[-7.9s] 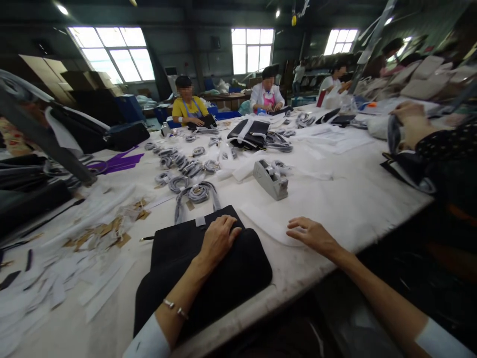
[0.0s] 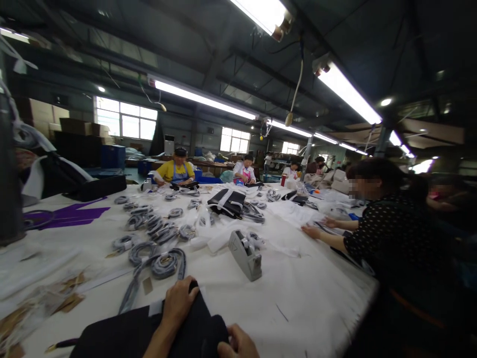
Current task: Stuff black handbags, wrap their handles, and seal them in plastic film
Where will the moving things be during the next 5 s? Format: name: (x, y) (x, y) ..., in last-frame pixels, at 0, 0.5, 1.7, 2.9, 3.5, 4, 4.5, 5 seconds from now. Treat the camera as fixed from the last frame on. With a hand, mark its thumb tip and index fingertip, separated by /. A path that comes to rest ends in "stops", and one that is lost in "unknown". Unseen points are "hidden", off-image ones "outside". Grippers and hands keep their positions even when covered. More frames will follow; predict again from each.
black handbag with gray handles: (153, 333) (180, 321) (171, 343) (166, 343) (166, 343) outside outside outside
white foam strip: (220, 240) (220, 240) (218, 240) (230, 315) (190, 330) outside outside outside
left hand: (195, 287)/(195, 283) (221, 322)/(225, 301) (219, 325)/(222, 307) (198, 294)/(196, 283) (196, 320)/(193, 318) unknown
right hand: (222, 344)/(222, 336) (241, 323)/(238, 324) (217, 253)/(220, 246) (258, 284)/(245, 287) (195, 345)/(192, 341) outside outside outside

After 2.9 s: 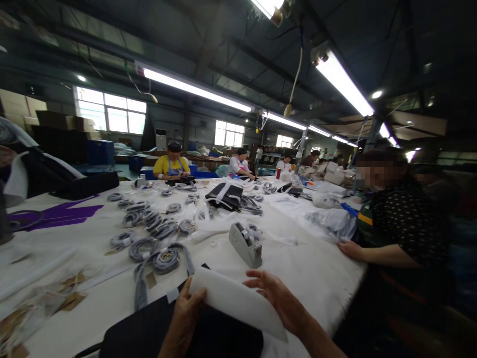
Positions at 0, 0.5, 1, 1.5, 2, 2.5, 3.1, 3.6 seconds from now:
black handbag with gray handles: (175, 331) (175, 331) outside outside outside outside outside outside
white foam strip: (237, 301) (201, 317) outside outside outside outside outside hidden
left hand: (204, 284)/(200, 274) (205, 307)/(201, 306) unknown
right hand: (262, 271)/(249, 275) (206, 330)/(201, 327) (137, 352)/(135, 357) outside outside outside outside outside

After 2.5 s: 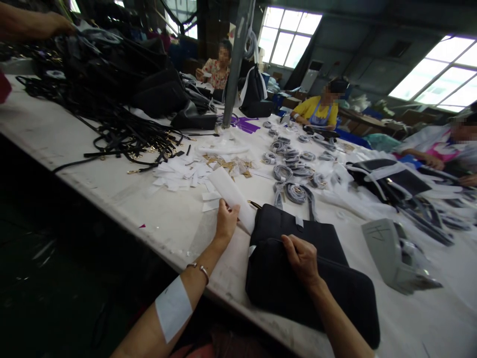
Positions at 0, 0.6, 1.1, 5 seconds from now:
black handbag with gray handles: (306, 271) (305, 272) (304, 274) (297, 265)
white foam strip: (233, 200) (234, 202) hidden (257, 212)
right hand: (284, 238)/(291, 255) (286, 240)/(294, 257) (282, 239)/(289, 254) (271, 229)/(275, 239)

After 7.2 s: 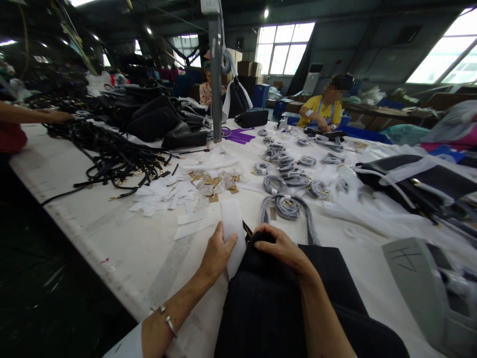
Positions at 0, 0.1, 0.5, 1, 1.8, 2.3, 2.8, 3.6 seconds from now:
black handbag with gray handles: (298, 310) (298, 310) (299, 310) (299, 310) (297, 307) (302, 307) (306, 303) (296, 288)
white foam strip: (233, 231) (236, 231) (238, 234) (233, 234) (242, 244) (238, 236) (248, 239) (272, 222)
left hand: (236, 233)/(233, 223) (238, 234)/(236, 223) (241, 237)/(237, 223) (236, 237)/(230, 224) (242, 275)/(246, 271) (236, 270)/(232, 277) (245, 262)/(244, 258) (248, 281)/(249, 296)
right hand: (256, 245)/(254, 238) (256, 246)/(256, 239) (258, 247)/(261, 240) (262, 250)/(264, 245) (257, 240)/(259, 237) (260, 235)/(263, 232) (263, 233)/(264, 231) (287, 222)/(291, 219)

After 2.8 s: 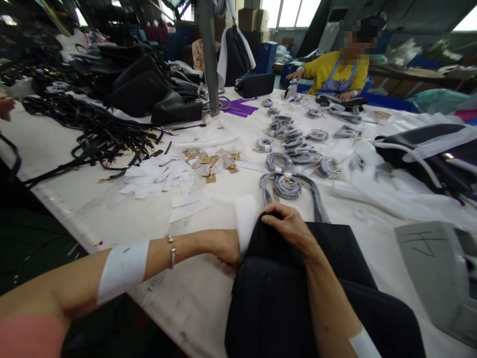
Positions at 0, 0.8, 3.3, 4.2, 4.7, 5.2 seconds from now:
black handbag with gray handles: (309, 293) (299, 280) (312, 231) (320, 247) (316, 245) (315, 284)
white foam strip: (247, 223) (277, 205) hidden hidden hidden (244, 237)
left hand: (244, 247)/(243, 242) (246, 269)/(247, 283) unknown
right hand: (264, 218)/(265, 215) (292, 206)/(296, 203) (274, 207)/(276, 207) (272, 208)/(272, 203) (256, 214)/(256, 204) (259, 200)/(267, 208)

